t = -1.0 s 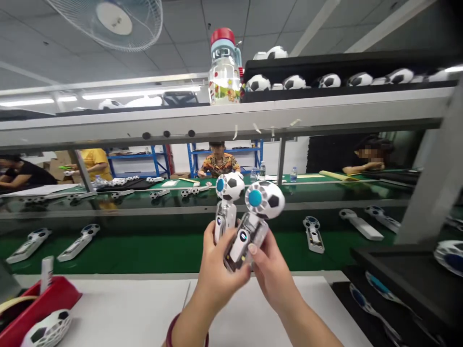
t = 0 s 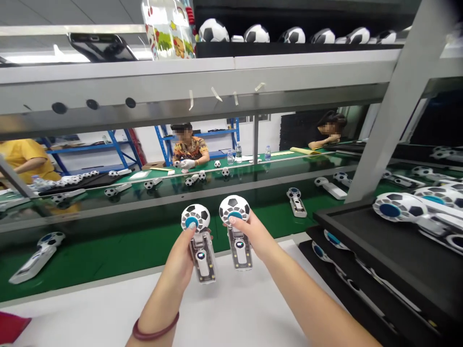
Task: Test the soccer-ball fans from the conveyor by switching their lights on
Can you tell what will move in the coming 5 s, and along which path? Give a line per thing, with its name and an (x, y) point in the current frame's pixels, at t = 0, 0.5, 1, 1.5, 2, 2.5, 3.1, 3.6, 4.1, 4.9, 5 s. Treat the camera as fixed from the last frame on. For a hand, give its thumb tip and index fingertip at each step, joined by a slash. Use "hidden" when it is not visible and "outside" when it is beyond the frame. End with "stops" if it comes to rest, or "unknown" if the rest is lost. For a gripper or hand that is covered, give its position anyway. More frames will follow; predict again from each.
soccer-ball handheld fan: (200, 243) (208, 242) (209, 249) (212, 250) (212, 250) (212, 250) (213, 250) (213, 250) (213, 250) hidden hidden
soccer-ball handheld fan: (238, 231) (236, 236) (235, 241) (235, 242) (236, 242) (235, 242) (235, 242) (235, 242) (235, 242) (311, 263) (305, 248)
left hand: (197, 222)/(203, 224) (214, 241)/(199, 226) (216, 256)/(211, 243) (221, 261)/(215, 242) (220, 259)/(213, 238) (220, 259)/(216, 240) (222, 265)/(215, 240) stops
right hand: (229, 218)/(229, 207) (230, 239)/(233, 219) (232, 254)/(232, 238) (232, 258)/(232, 242) (231, 258)/(232, 240) (232, 257)/(233, 241) (232, 264)/(232, 239) (233, 264)/(231, 239) (234, 264)/(232, 239) (330, 248)/(293, 236) unknown

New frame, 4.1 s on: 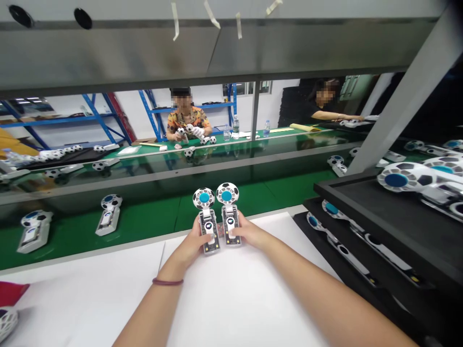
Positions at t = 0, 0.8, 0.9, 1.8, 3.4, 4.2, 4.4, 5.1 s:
soccer-ball handheld fan: (208, 221) hidden hidden (132, 200) (245, 180) stops
soccer-ball handheld fan: (230, 214) hidden (321, 210) (286, 170) (278, 171) stops
soccer-ball handheld fan: (34, 231) (34, 231) (34, 231) hidden hidden (212, 228) (206, 221) (203, 219)
soccer-ball handheld fan: (109, 214) (109, 214) (109, 214) (109, 214) hidden (241, 199) (239, 201) (230, 214)
right hand: (229, 234)/(226, 211) (355, 211)/(303, 201) unknown

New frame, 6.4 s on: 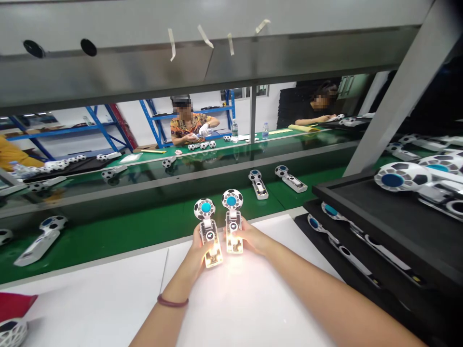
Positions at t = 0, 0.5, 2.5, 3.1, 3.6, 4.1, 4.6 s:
soccer-ball handheld fan: (208, 231) (209, 232) hidden hidden (209, 192) (231, 188) (231, 188)
soccer-ball handheld fan: (234, 221) (232, 222) (240, 226) stops
right hand: (230, 235)/(230, 220) (230, 237)/(229, 219) (235, 215)/(234, 216) (238, 214)/(234, 215) (241, 208)/(233, 218) (245, 207)/(231, 223) (240, 214)/(233, 216)

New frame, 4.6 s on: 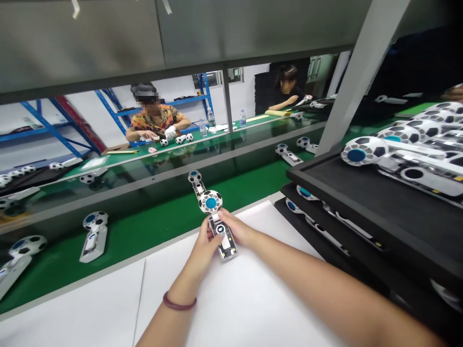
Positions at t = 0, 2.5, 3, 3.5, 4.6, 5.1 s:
soccer-ball handheld fan: (218, 226) hidden hidden (411, 75) hidden (359, 177)
soccer-ball handheld fan: (20, 262) (20, 262) (20, 262) (20, 262) (20, 262) (107, 232)
soccer-ball handheld fan: (94, 236) (94, 236) (94, 236) (94, 236) (94, 236) (157, 211)
left hand: (224, 231)/(214, 215) (216, 232)/(225, 230) (219, 233)/(223, 229) (226, 233)/(229, 229) (153, 223)/(149, 215) (140, 230)/(138, 232)

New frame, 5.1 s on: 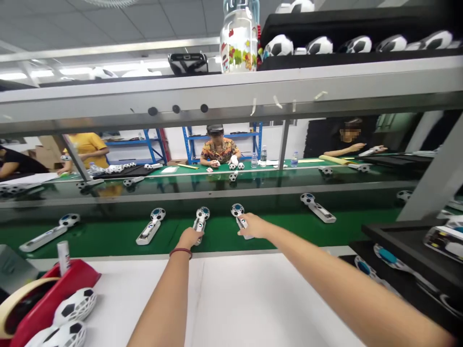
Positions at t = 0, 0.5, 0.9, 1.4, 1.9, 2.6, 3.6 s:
soccer-ball handheld fan: (200, 222) (218, 222) (263, 241) (276, 242) (276, 241) (281, 242) (283, 243)
soccer-ball handheld fan: (240, 219) (252, 217) (271, 233) (270, 254) (271, 256) stops
left hand: (204, 230)/(201, 232) (229, 227)/(220, 222) (233, 218)/(243, 229) (256, 254)/(248, 246) (256, 261)/(249, 250) (260, 261)/(250, 247) (264, 267)/(253, 250)
right hand: (242, 232)/(242, 220) (245, 218)/(249, 216) (272, 209)/(264, 221) (273, 260)/(270, 248) (275, 268)/(271, 250) (276, 265)/(271, 246) (275, 273)/(269, 247)

